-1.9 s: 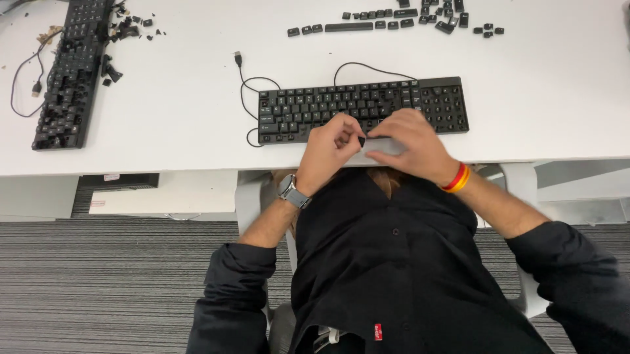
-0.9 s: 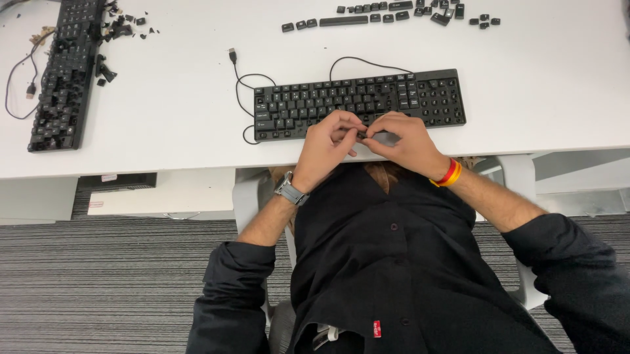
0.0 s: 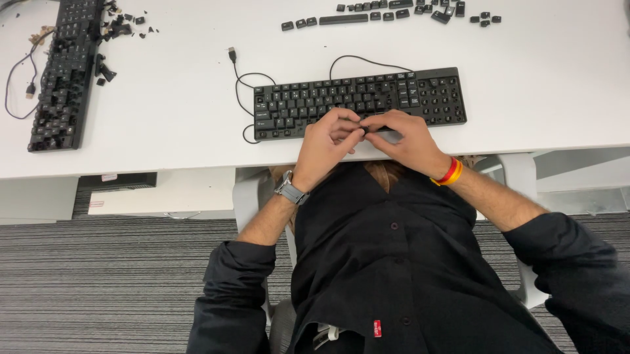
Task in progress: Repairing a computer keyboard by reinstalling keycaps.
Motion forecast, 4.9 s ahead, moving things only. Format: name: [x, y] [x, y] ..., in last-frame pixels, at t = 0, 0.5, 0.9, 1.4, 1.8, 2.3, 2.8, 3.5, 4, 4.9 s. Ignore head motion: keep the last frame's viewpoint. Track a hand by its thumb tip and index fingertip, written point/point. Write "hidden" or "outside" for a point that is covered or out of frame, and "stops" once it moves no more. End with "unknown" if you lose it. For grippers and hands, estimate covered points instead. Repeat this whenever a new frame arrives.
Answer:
small black keycap: [363, 129] [362, 132] [364, 130] [364, 133] [361, 135] [364, 101] [367, 68] [324, 16] [325, 12] [327, 1]
left hand: [361, 132]/[357, 119] [355, 129]/[356, 116] [358, 131]/[356, 116] [360, 133]/[356, 118] [359, 134]/[355, 119] [357, 136]/[353, 120] [285, 128]/[283, 118] [281, 142]/[283, 146] [283, 141]/[285, 146] [340, 132]/[344, 125]
right hand: [369, 137]/[365, 120] [365, 143]/[366, 127] [367, 141]/[367, 125] [365, 143]/[363, 129] [365, 143]/[365, 130] [362, 143]/[358, 136] [373, 74]/[375, 59] [327, 22]/[332, 11] [328, 19]/[345, 8] [355, 143]/[357, 120]

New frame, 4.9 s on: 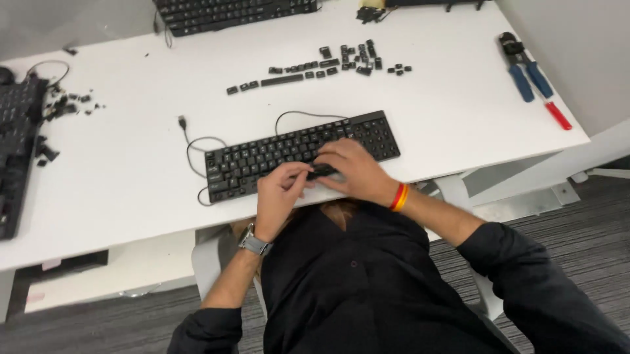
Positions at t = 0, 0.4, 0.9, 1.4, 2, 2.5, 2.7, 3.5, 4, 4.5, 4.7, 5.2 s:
small black keycap: [311, 175] [323, 174] [323, 167] [325, 171] [324, 170] [324, 172] [325, 173] hidden hidden hidden hidden hidden
left hand: [305, 173]/[308, 167] [318, 174]/[316, 162] [320, 177]/[318, 164] [322, 176]/[322, 168] [321, 178]/[320, 168] [319, 177]/[320, 174] [319, 174]/[321, 173] [275, 180]/[268, 173] [236, 190]/[239, 190] [252, 183]/[242, 186] stops
right hand: [320, 182]/[319, 161] [326, 185]/[320, 171] [330, 175]/[325, 160] [328, 184]/[326, 169] stops

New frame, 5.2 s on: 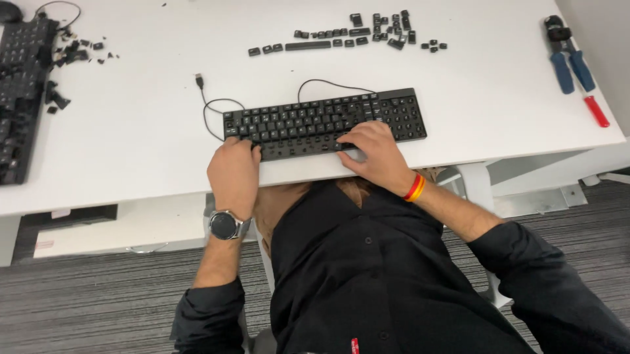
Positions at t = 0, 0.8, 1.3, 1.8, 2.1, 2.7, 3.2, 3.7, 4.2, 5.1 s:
small black keycap: hidden hidden [289, 161] [332, 164] [331, 166] [331, 167] [332, 164] [333, 161] [303, 37] [291, 45]
left hand: [258, 149]/[250, 154] [249, 144]/[250, 143] [287, 169]/[291, 146] [327, 171]/[331, 169] [326, 169]/[327, 167] [328, 175]/[328, 166] [328, 174]/[329, 167] [325, 169]/[326, 161] [321, 178]/[319, 175] [320, 182]/[321, 179]
right hand: [341, 156]/[342, 142] [341, 160]/[342, 147] [340, 164]/[341, 148] [335, 171]/[335, 160] [333, 174]/[333, 160] [336, 174]/[328, 160] [333, 180]/[326, 168] [337, 167]/[332, 156] [304, 41]/[303, 33] [285, 42]/[284, 36]

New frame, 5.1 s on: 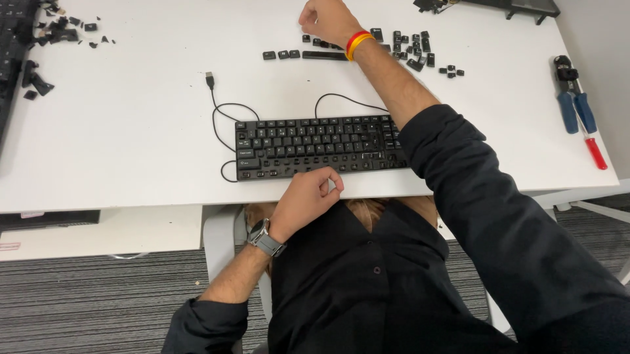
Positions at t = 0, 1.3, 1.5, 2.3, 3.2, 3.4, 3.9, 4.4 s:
left hand: [337, 191]/[338, 187] [339, 188]/[341, 173] [337, 181]/[351, 175] [358, 186]/[364, 162] [356, 182]/[363, 175] [351, 180]/[362, 175] [355, 180]/[363, 173] [358, 181]/[365, 175]
right hand: [304, 31]/[304, 24] [373, 157]/[373, 149] [370, 182]/[373, 172] [369, 187]/[369, 179] [368, 186]/[368, 173] [368, 186]/[366, 174] [369, 185]/[371, 173] [370, 184]/[374, 177]

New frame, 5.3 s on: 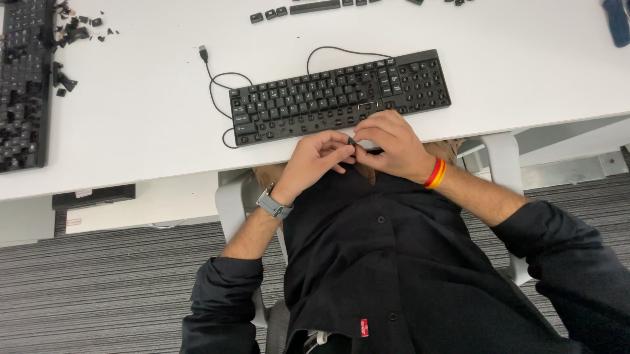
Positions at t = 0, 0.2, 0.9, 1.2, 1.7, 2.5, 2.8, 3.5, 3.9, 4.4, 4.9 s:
right hand: [357, 147]/[359, 139] [356, 148]/[356, 137] [356, 149]/[354, 133] [356, 149]/[351, 134] [354, 153]/[340, 139] [354, 154]/[347, 136] [353, 155]/[347, 139] [354, 155]/[348, 140] [354, 155]/[348, 139] [354, 150]/[350, 132] [354, 147]/[349, 134]

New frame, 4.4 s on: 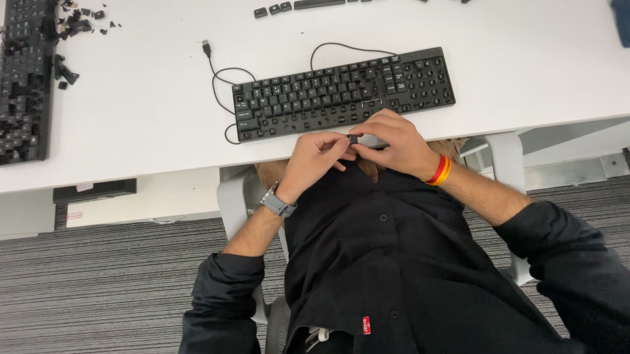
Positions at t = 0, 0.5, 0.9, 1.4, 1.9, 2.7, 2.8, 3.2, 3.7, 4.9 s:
small black keycap: [353, 139] [346, 139] [339, 132] [316, 6] [307, 9] outside stops
left hand: [345, 141]/[354, 140] [346, 141]/[348, 141] [338, 137]/[341, 136] [334, 136]/[337, 142] [334, 140]/[337, 147] [333, 141]/[330, 148] [334, 141]/[330, 147] [282, 115]/[271, 105] [275, 123]/[259, 116] [272, 131]/[262, 119]
right hand: [355, 149]/[352, 131] [356, 146]/[352, 132] [346, 139]/[340, 126] [323, 14]/[321, 2] [314, 13]/[314, 3] [339, 68]/[339, 51] [356, 95]/[357, 72] [390, 112]/[393, 78] [394, 115]/[398, 83] [390, 115]/[393, 86]

